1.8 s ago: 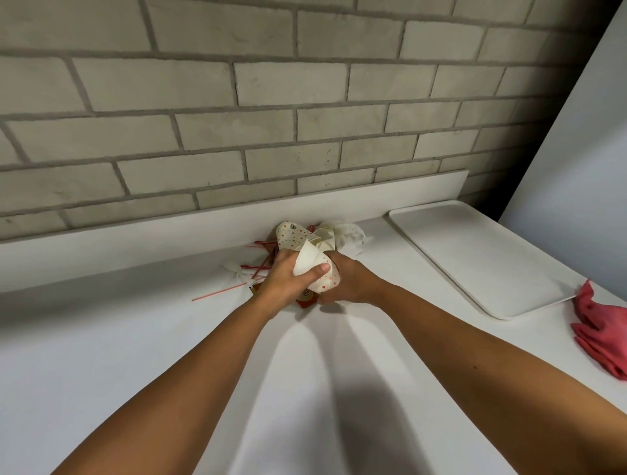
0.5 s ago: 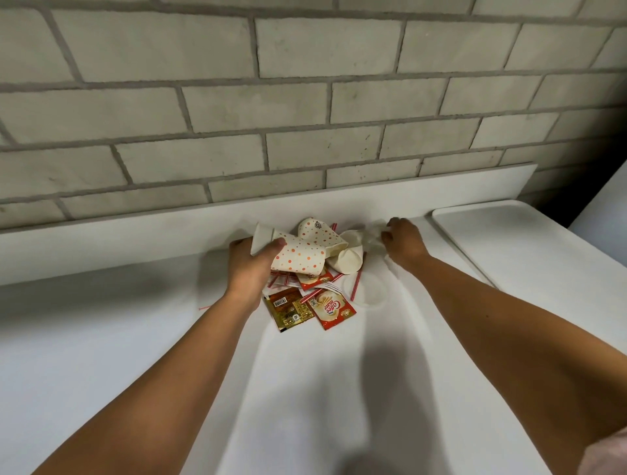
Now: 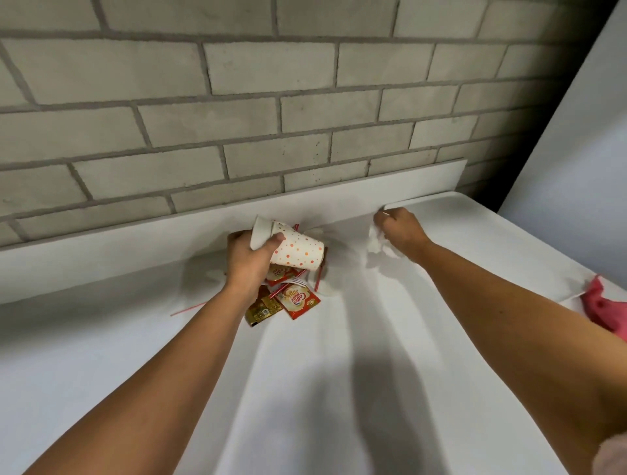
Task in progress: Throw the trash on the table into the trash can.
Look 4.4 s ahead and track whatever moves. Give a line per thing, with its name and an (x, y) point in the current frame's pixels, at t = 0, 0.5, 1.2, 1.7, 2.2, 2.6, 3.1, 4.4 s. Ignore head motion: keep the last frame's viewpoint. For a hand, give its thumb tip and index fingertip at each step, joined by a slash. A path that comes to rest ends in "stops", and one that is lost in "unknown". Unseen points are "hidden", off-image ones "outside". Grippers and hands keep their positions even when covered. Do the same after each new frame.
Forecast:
stack of polka-dot paper cups: (290, 246) (495, 321) outside outside outside outside outside hidden
crumpled white napkin: (381, 240) (571, 315) outside outside outside outside outside hidden
left hand: (279, 232)/(270, 229) (492, 299)/(467, 277) outside outside outside outside outside (272, 306)/(274, 301)
right hand: (380, 219)/(377, 234) (532, 285)/(516, 281) outside outside outside outside outside (361, 363)/(353, 357)

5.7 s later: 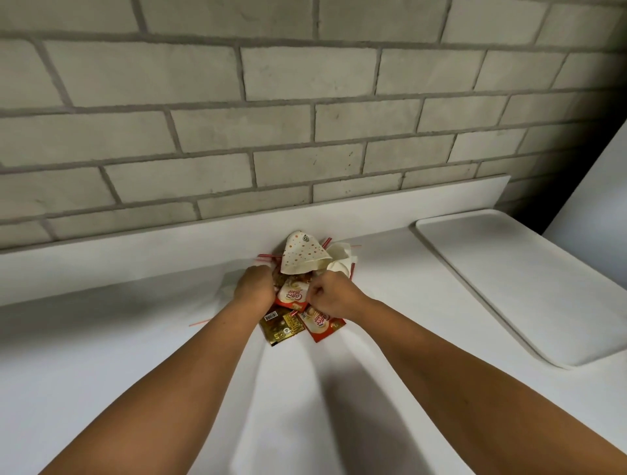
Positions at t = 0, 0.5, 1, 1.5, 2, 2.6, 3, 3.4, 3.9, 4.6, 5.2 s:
crushed polka-dot paper cup: (304, 253) (304, 253) (298, 254) (296, 251) (282, 255) (263, 251) (281, 249) (361, 261) (601, 385) outside outside
crushed white paper cup: (340, 259) (340, 259) (340, 259) (340, 259) (340, 259) (332, 259) (360, 241) (443, 273) outside outside outside
red striped stirrer: (266, 257) (266, 257) (264, 256) (264, 248) (267, 216) (236, 219) (257, 216) (348, 215) (614, 321) outside outside
left hand: (274, 281)/(268, 282) (246, 279)/(248, 280) (259, 274)/(264, 277) (253, 258)/(257, 279) (277, 251)/(266, 236) (259, 246)/(248, 237) (279, 238)/(268, 238) (362, 243)/(350, 249) outside/(597, 373) outside outside
right hand: (312, 294)/(309, 302) (283, 291)/(311, 265) (291, 290)/(315, 265) (313, 254)/(312, 239) (307, 252)/(292, 253) (333, 269)/(349, 248) (356, 234)/(364, 224) (432, 254)/(447, 241) outside outside outside

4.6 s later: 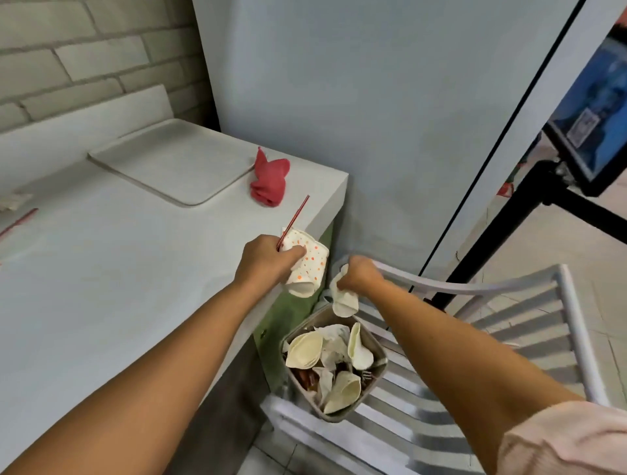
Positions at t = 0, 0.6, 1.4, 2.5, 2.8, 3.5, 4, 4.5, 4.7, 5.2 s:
crushed polka-dot paper cup: (306, 262) (314, 296) (341, 352) (356, 347) (356, 347) (356, 347) (356, 347) (356, 347) hidden hidden
crushed white paper cup: (344, 295) (333, 347) (333, 347) (333, 347) (333, 347) (333, 347) (333, 347) (333, 347) hidden hidden
red striped stirrer: (293, 221) (303, 263) (313, 270) (330, 293) (330, 289) (336, 313) hidden hidden hidden hidden
left hand: (301, 244)/(291, 249) (318, 282)/(305, 279) (305, 281)/(311, 305) (323, 308)/(330, 317) (328, 312)/(329, 313) (308, 304)/(304, 290) (273, 253)/(271, 252) (74, 269)/(84, 270) outside outside
right hand: (338, 287)/(347, 273) (318, 266)/(309, 276) (347, 341)/(343, 316) (324, 310)/(314, 303) (324, 295)/(324, 296) (340, 310)/(338, 306) (282, 271)/(297, 266) (109, 274)/(123, 258) (34, 291)/(59, 273) outside

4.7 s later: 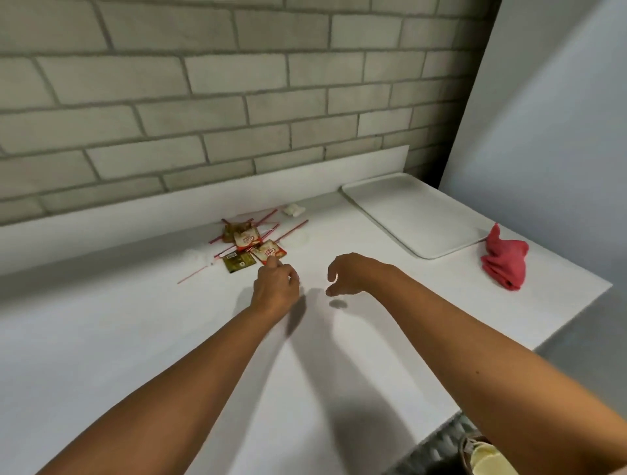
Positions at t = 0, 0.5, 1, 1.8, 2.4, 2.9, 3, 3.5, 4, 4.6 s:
gold coffee sachet: (238, 261) (238, 261) (245, 269) (240, 263) (191, 243) (186, 239) (188, 239) (199, 230) (281, 222) (496, 314)
red creamer sachet: (268, 252) (268, 252) (265, 270) (241, 259) (190, 247) (184, 246) (185, 246) (200, 234) (280, 222) (496, 313)
red creamer and gold sachets: (245, 236) (245, 236) (245, 236) (245, 236) (239, 239) (239, 237) (240, 241) (240, 216) (316, 220) (528, 330)
left hand: (295, 272)/(293, 273) (239, 258)/(239, 256) (244, 276)/(236, 265) (237, 245)/(237, 248) (187, 239)/(182, 235) (180, 237)/(176, 234) (181, 236)/(177, 234) (193, 225)/(192, 220) (279, 213)/(282, 211) (493, 302)/(495, 305)
right hand: (327, 290)/(335, 281) (268, 276)/(269, 259) (257, 258)/(267, 253) (235, 242)/(234, 241) (241, 239)/(253, 229) (244, 229)/(247, 230) (244, 230)/(248, 229) (247, 207)/(246, 210) (325, 208)/(323, 211) (537, 309)/(530, 314)

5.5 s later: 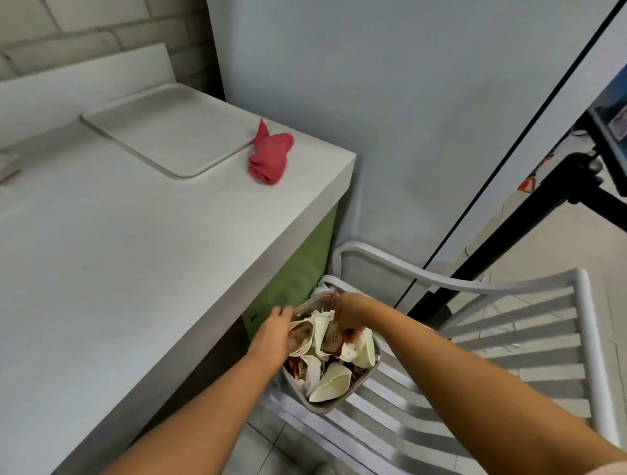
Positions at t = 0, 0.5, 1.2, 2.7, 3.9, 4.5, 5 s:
red creamer and gold sachets: (334, 338) (304, 374) (304, 374) hidden hidden hidden hidden
left hand: (295, 336)/(295, 312) (293, 304)/(294, 277) (138, 220)/(142, 200) outside outside outside outside
right hand: (344, 331)/(336, 327) (329, 320)/(334, 329) (152, 232)/(163, 233) outside outside outside outside

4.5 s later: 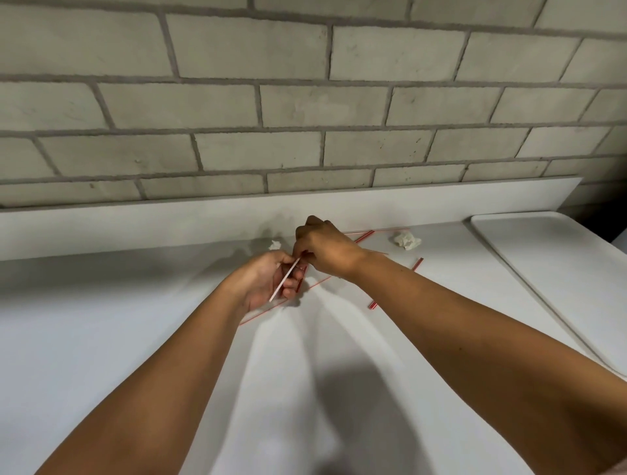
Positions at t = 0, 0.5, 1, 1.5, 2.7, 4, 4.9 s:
small white paper scrap: (275, 246) (255, 248) (255, 251) (256, 254) (244, 254) hidden outside
white plastic spoon: (285, 279) (266, 257) (264, 257) (265, 256) (257, 255) (311, 232) outside
bunch of red stirrers: (329, 252) (329, 252) (329, 261) (326, 262) (311, 264) (346, 273) outside
thin orange stirrer: (286, 300) (286, 300) (286, 300) (286, 300) (286, 300) (347, 280) outside
left hand: (291, 265)/(305, 270) (260, 253)/(275, 260) (260, 256)/(274, 262) (262, 260)/(276, 264) (253, 259)/(266, 263) (300, 240)/(316, 247) outside
right hand: (299, 251)/(292, 254) (361, 240)/(339, 229) (350, 249)/(347, 248) (327, 253)/(326, 256) (326, 273)/(316, 266) (349, 280)/(355, 294) outside

